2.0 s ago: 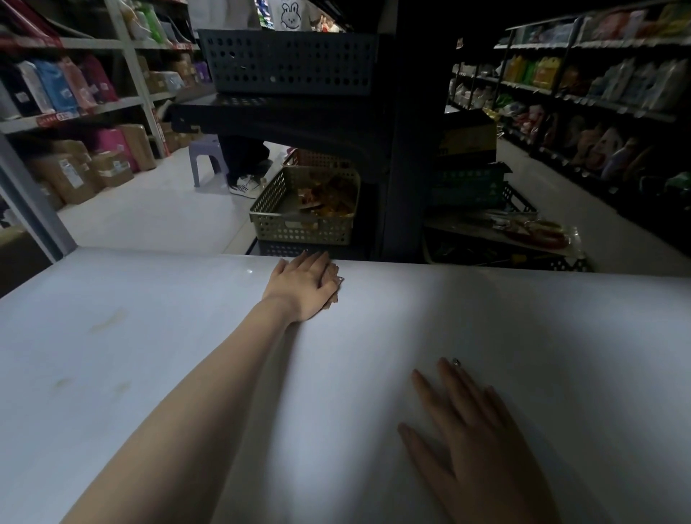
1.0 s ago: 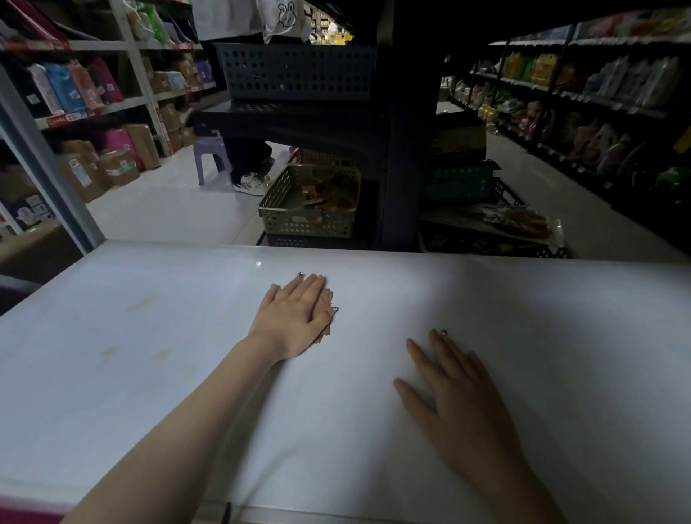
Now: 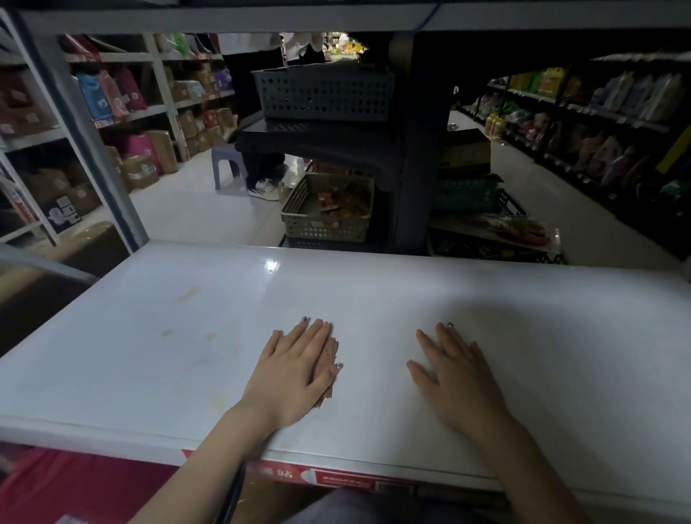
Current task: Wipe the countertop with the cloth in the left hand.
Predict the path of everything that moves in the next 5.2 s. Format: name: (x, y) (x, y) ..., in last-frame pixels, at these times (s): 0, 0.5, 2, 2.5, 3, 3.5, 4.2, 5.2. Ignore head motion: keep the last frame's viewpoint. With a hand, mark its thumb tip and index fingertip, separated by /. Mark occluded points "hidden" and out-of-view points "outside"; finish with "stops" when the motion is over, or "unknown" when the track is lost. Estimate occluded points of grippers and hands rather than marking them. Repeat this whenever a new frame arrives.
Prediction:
folded pinkish-brown cloth: (325, 362) (305, 390) (298, 358) (305, 319) (310, 288) (313, 268) (313, 259) (292, 328)
left hand: (339, 364)/(328, 314) (317, 386)/(313, 330) (308, 357)/(311, 309) (314, 318)/(313, 283) (317, 284)/(314, 259) (318, 265)/(315, 244) (319, 255)/(316, 243) (299, 330)/(300, 292)
right hand: (408, 354)/(416, 317) (337, 366)/(345, 325) (338, 365)/(343, 322) (338, 363)/(342, 320) (339, 362)/(342, 319) (340, 369)/(351, 346) (340, 371)/(351, 346) (341, 365)/(343, 319)

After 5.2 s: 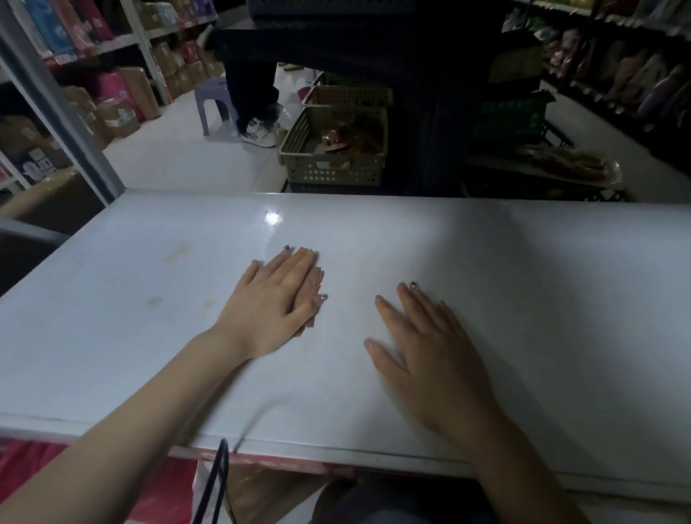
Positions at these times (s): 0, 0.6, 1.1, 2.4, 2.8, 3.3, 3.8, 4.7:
folded pinkish-brown cloth: (308, 291) (276, 373) (262, 400) (284, 263) (291, 229) (294, 206) (295, 202) (275, 272)
left hand: (318, 293)/(314, 246) (293, 374)/(290, 312) (282, 404)/(282, 330) (294, 264)/(293, 223) (301, 229)/(295, 197) (302, 204)/(291, 179) (302, 200)/(293, 178) (283, 274)/(285, 231)
right hand: (379, 340)/(373, 279) (375, 343)/(371, 282) (374, 344)/(372, 283) (371, 340)/(378, 311) (370, 340)/(378, 308) (373, 320)/(375, 305) (372, 319)/(375, 304) (371, 341)/(380, 311)

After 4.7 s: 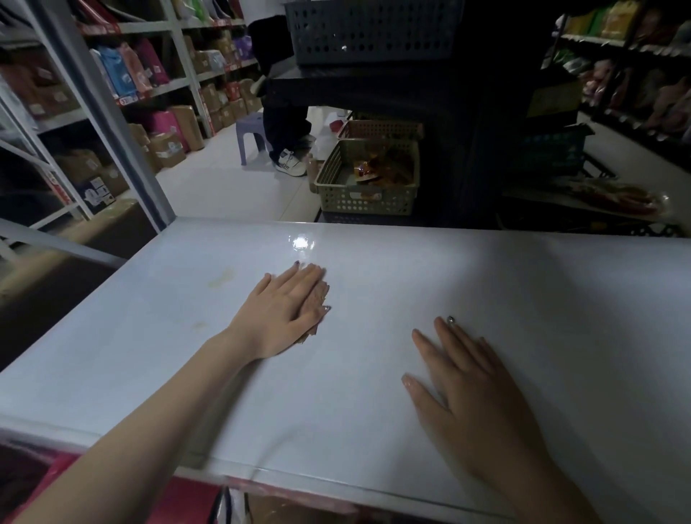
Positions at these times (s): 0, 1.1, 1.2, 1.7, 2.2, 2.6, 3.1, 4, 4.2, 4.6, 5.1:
folded pinkish-brown cloth: (313, 301) (292, 339) (293, 339) (290, 342) (283, 344) (270, 363) (256, 380) (261, 338) (269, 326) (287, 298) (307, 260)
left hand: (322, 305)/(323, 261) (302, 345)/(308, 288) (302, 346)/(307, 288) (301, 341)/(304, 290) (286, 349)/(297, 288) (273, 367)/(287, 301) (263, 378)/(276, 321) (264, 341)/(277, 279) (273, 328)/(284, 272) (292, 296)/(300, 252) (315, 259)/(311, 226)
right hand: (409, 376)/(416, 344) (419, 387)/(410, 313) (405, 375)/(410, 315) (397, 369)/(409, 333) (408, 400)/(414, 317) (367, 357)/(390, 302) (308, 349)/(331, 298) (309, 352)/(329, 296) (308, 351)/(330, 301) (319, 359)/(340, 333) (319, 360)/(339, 333)

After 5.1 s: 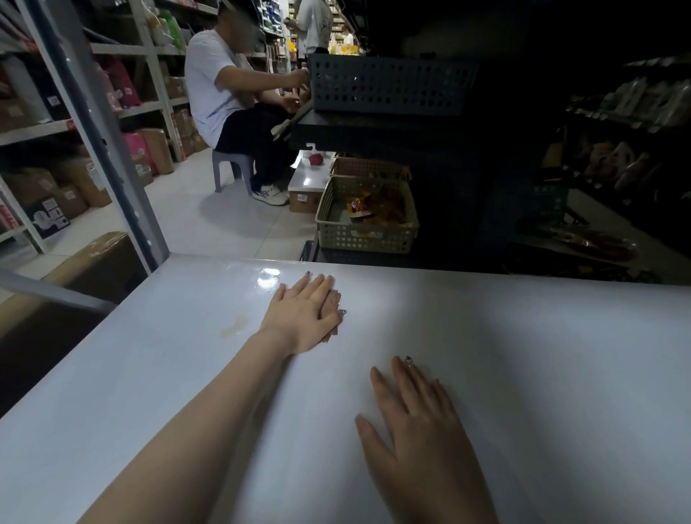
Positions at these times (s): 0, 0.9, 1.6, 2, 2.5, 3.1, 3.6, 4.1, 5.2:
folded pinkish-brown cloth: (329, 306) (332, 278) (330, 294) (328, 312) (323, 337) (309, 396) (299, 450) (276, 494) (295, 398)
left hand: (340, 305)/(331, 270) (341, 275)/(329, 250) (340, 293)/(327, 264) (339, 311)/(327, 279) (335, 336)/(324, 302) (326, 412)/(312, 343) (318, 466)/(312, 378) (295, 506)/(296, 407) (311, 407)/(307, 338)
right hand: (363, 421)/(373, 386) (365, 401)/(373, 375) (365, 420)/(368, 359) (367, 417)/(373, 355) (363, 413)/(374, 359) stops

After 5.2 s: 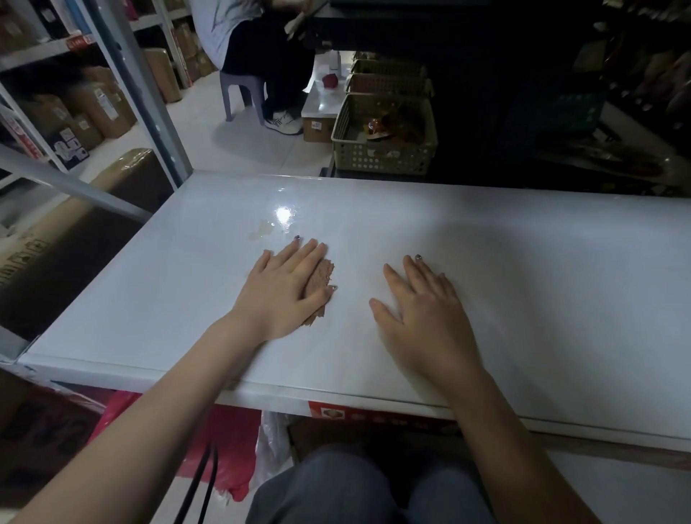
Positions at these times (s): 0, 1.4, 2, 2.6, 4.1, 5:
folded pinkish-brown cloth: (316, 283) (329, 204) (322, 201) (323, 187) (280, 286) (253, 343)
left hand: (331, 286)/(325, 237) (338, 203)/(328, 177) (340, 211)/(320, 186) (331, 193)/(318, 173) (292, 322)/(282, 257) (263, 394)/(257, 325)

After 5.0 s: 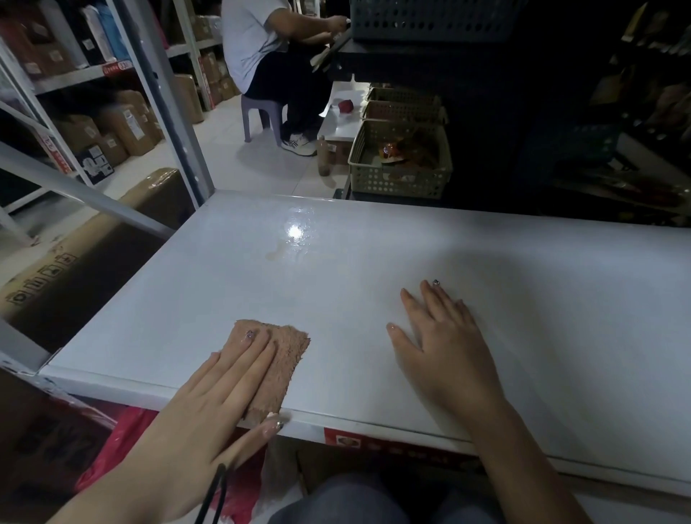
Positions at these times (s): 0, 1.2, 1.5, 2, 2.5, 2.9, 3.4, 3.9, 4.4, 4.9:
folded pinkish-brown cloth: (270, 365) (287, 305) (296, 283) (305, 258) (314, 235) (316, 219) (320, 209) (318, 214) (307, 235) (287, 279)
left hand: (278, 418)/(274, 347) (295, 339)/(287, 278) (307, 312)/(295, 258) (318, 279)/(303, 239) (330, 250)/(310, 219) (329, 229)/(314, 206) (332, 219)/(314, 197) (331, 226)/(313, 202) (326, 251)/(310, 229) (299, 307)/(288, 253)

